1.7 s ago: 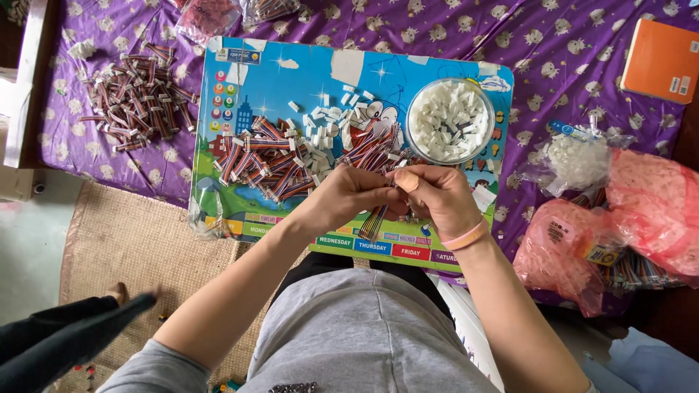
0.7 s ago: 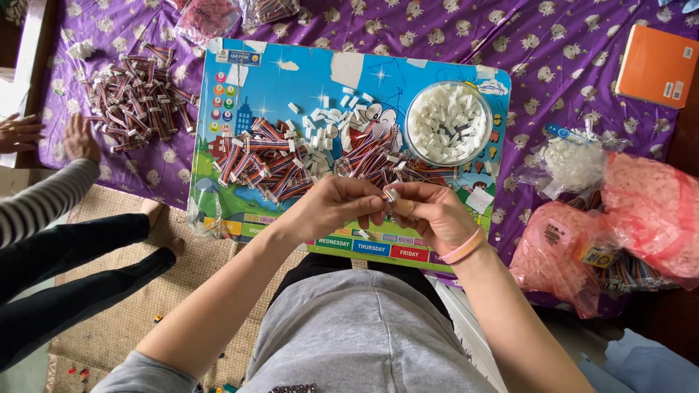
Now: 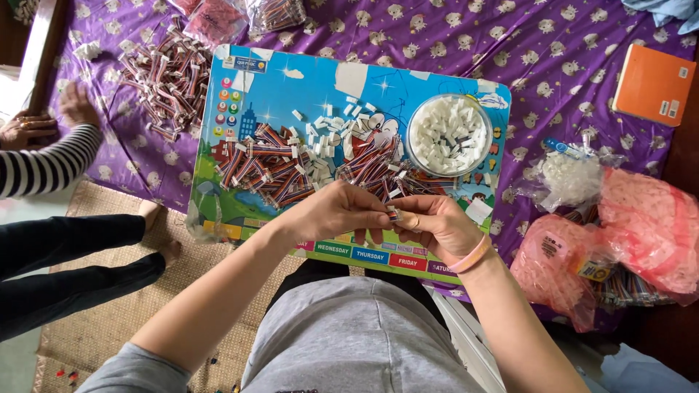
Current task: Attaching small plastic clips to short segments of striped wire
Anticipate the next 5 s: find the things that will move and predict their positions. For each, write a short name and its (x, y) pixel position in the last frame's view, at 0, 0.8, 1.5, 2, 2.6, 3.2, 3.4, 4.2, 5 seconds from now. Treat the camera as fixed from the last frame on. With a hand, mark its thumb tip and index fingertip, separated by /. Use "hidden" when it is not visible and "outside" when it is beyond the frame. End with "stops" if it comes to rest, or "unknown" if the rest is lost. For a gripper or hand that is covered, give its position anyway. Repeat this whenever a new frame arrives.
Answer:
left hand: (385, 222)/(391, 228) (383, 221)/(382, 228) (380, 217)/(383, 221) (382, 215)/(384, 223) (377, 209)/(383, 213) (381, 201)/(384, 208) (378, 195)/(377, 205) (380, 192)/(372, 206) (378, 204)/(380, 216)
right hand: (398, 217)/(391, 208) (406, 218)/(397, 204) (398, 216)/(394, 208) (390, 218)/(390, 209) (391, 211)/(389, 200) (391, 212)/(390, 203) (391, 210)/(391, 203) (390, 210)/(387, 201) (380, 221)/(379, 213)

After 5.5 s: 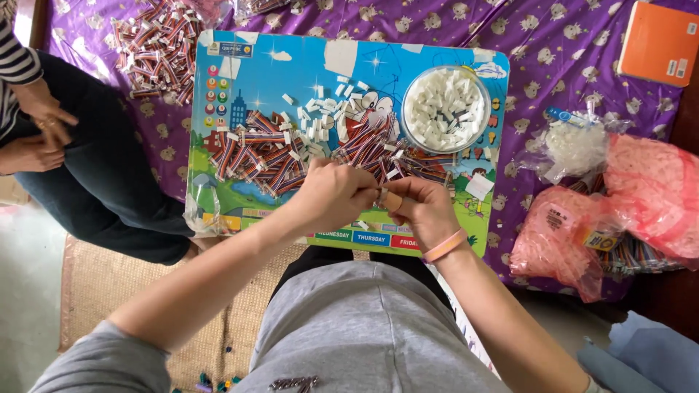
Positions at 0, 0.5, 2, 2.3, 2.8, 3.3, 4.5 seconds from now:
striped wire segment: hidden hidden (407, 181) (385, 181) (366, 170) (366, 215) (370, 194)
left hand: (375, 194)/(367, 202) (370, 189)/(364, 199) (360, 189)/(360, 186) (397, 197)/(400, 203) (368, 156)/(382, 155) (384, 196)/(386, 204) (373, 204)/(380, 210)
right hand: (383, 198)/(382, 190) (380, 195)/(380, 185) (422, 200)/(424, 199) (394, 198)/(388, 199) (375, 199)/(375, 204) (385, 162)/(367, 171) (383, 201)/(376, 187)

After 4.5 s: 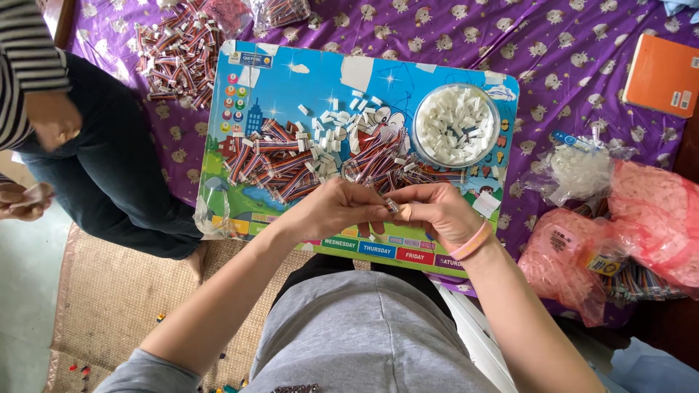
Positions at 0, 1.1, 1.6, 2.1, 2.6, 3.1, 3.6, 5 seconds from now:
striped wire segment: (383, 204) (376, 211) (374, 216) (377, 213) stops
left hand: (387, 213)/(393, 219) (380, 213)/(380, 217) (379, 223)/(380, 227) (379, 217)/(384, 220) stops

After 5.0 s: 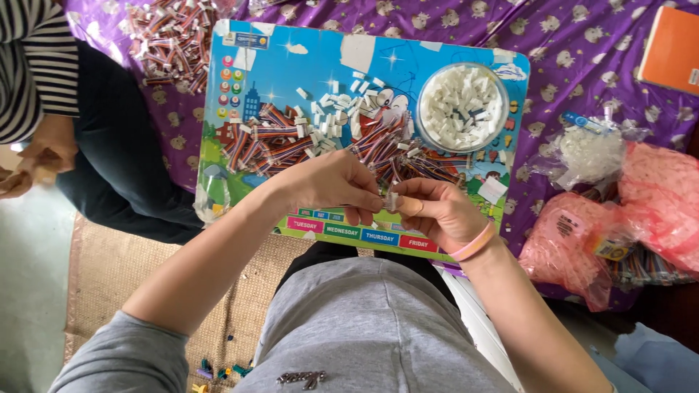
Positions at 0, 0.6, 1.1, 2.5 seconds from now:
left hand: (378, 206)/(382, 209) (382, 200)/(385, 206) (379, 191)/(388, 197) (332, 166)/(332, 150)
right hand: (398, 203)/(394, 193) (391, 198)/(390, 186) (387, 191)/(388, 179) (416, 200)/(420, 197)

